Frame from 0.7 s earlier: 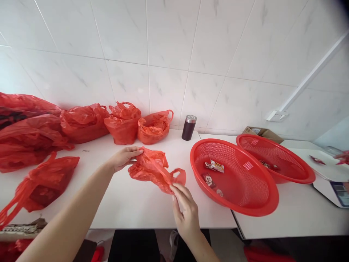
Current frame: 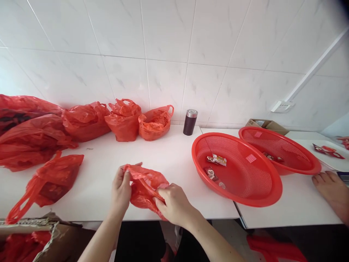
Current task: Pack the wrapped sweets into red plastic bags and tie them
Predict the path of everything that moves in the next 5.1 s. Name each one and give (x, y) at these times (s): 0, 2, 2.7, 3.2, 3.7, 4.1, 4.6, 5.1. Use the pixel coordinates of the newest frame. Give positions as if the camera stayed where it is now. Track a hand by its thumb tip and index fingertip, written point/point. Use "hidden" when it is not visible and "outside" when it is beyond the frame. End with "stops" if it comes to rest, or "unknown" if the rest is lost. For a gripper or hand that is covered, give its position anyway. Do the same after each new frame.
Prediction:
red plastic bag: (146, 188) hidden (158, 180) (161, 181) (160, 180) (158, 181) (154, 182) (154, 183)
handful of wrapped sweets: (217, 159) (183, 183) (164, 180) stops
few red wrapped sweets: (211, 174) (211, 174) (211, 174) (209, 171) (208, 170) (209, 154) (152, 179) (152, 179)
round wrapped sweet: (222, 185) (222, 185) (222, 185) (222, 185) (222, 185) (222, 185) (207, 181) (189, 176)
right hand: (159, 197)/(160, 203) (175, 176)/(168, 168) (171, 168)/(170, 165) (213, 181)/(205, 171) (208, 178)/(204, 171) (207, 155)/(209, 155) (168, 164)/(166, 160) unknown

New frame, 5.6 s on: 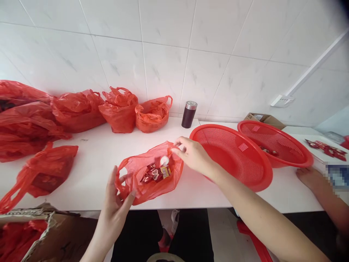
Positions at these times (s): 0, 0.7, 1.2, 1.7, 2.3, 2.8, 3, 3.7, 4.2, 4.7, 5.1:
red plastic bag: (151, 174) (148, 175) (152, 157) (161, 147) (141, 175) (148, 160) (153, 167) (150, 162) (135, 165) (158, 169) (156, 166)
left hand: (136, 189)/(115, 167) (115, 169)/(117, 165) (113, 108)/(115, 104) (140, 111)/(146, 103) (155, 123)/(153, 138) (151, 149)/(157, 152) (147, 141)/(152, 139) (142, 143)/(151, 145) (138, 146)/(146, 142) (135, 160)/(139, 165) (138, 157)/(138, 164)
right hand: (176, 149)/(177, 148) (177, 172)/(173, 166) (197, 116)/(197, 118) (186, 97)/(189, 94) (158, 131)/(161, 128) (157, 125)/(152, 122) (155, 135)/(148, 131) (177, 137)/(175, 141) (153, 140)/(152, 143) (184, 128)/(184, 128) (177, 139)/(180, 139)

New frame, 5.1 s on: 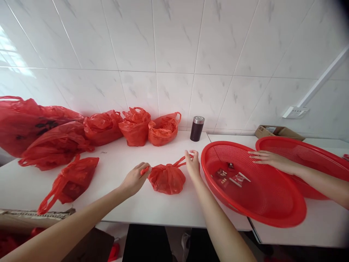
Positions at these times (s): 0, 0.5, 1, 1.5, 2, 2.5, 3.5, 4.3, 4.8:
red plastic bag: (166, 178) (172, 177) (171, 174) (172, 172) (170, 174) (172, 172) (171, 173) (165, 173) (171, 173)
left hand: (150, 168)/(150, 175) (161, 159)/(161, 163) (164, 162)/(159, 165) (163, 161)/(160, 165) (163, 173)/(170, 170) (161, 169)/(159, 172) (167, 162)/(163, 168) (152, 160)/(147, 163) (164, 175)/(166, 172)
right hand: (186, 152)/(189, 152) (172, 169)/(175, 169) (179, 167)/(178, 170) (178, 167)/(177, 171) (173, 177)/(175, 174) (179, 171)/(180, 174) (176, 173)/(171, 168) (175, 170)/(171, 170) (187, 165)/(185, 160)

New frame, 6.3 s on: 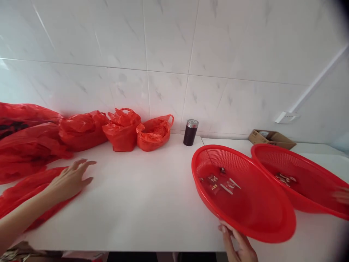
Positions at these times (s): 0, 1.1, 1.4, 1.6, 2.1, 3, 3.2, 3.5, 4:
red plastic colander basket: (243, 191) (227, 166) stops
red plastic bag: hidden hidden (157, 132) (155, 107) (184, 209) (177, 211) (175, 213) (175, 216) (174, 218)
red bag of spare bags: (154, 134) (154, 134) (154, 134) (154, 134) (154, 134) (162, 130) (163, 129) (153, 139) hidden
left hand: (89, 176)/(93, 163) (153, 126)/(155, 122) (155, 129)/(154, 129) (147, 110)/(148, 112) (177, 201)/(175, 203) unknown
right hand: (222, 232)/(220, 225) (208, 205)/(205, 203) (208, 205)/(205, 203) (208, 205)/(205, 204) (189, 204)/(184, 189) (198, 210)/(192, 210) (196, 210)/(191, 210) (195, 212)/(191, 213) (194, 214)/(191, 214)

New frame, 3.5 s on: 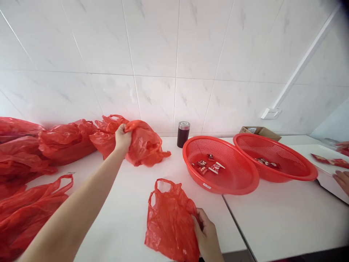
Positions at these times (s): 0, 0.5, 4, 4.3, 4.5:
red bag of spare bags: (145, 144) hidden (149, 143) (146, 129) (148, 128)

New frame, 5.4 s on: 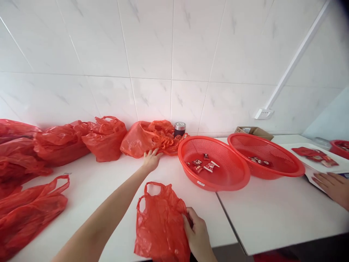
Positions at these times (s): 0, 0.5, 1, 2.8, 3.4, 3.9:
red plastic bag: (162, 224) (166, 212) (154, 217) (167, 221) (173, 211) (176, 218)
crumpled red plastic bag: (164, 148) (161, 157) stops
left hand: (162, 159)/(166, 156) (148, 198)/(154, 190) (143, 220)/(153, 210) (155, 219)/(155, 212) (136, 197)/(148, 192) (152, 225)/(162, 206)
right hand: (182, 214)/(180, 218) (189, 210)/(180, 211) (180, 197)/(176, 199) (184, 227)/(166, 209) (203, 229)/(179, 212) (184, 231)/(178, 207)

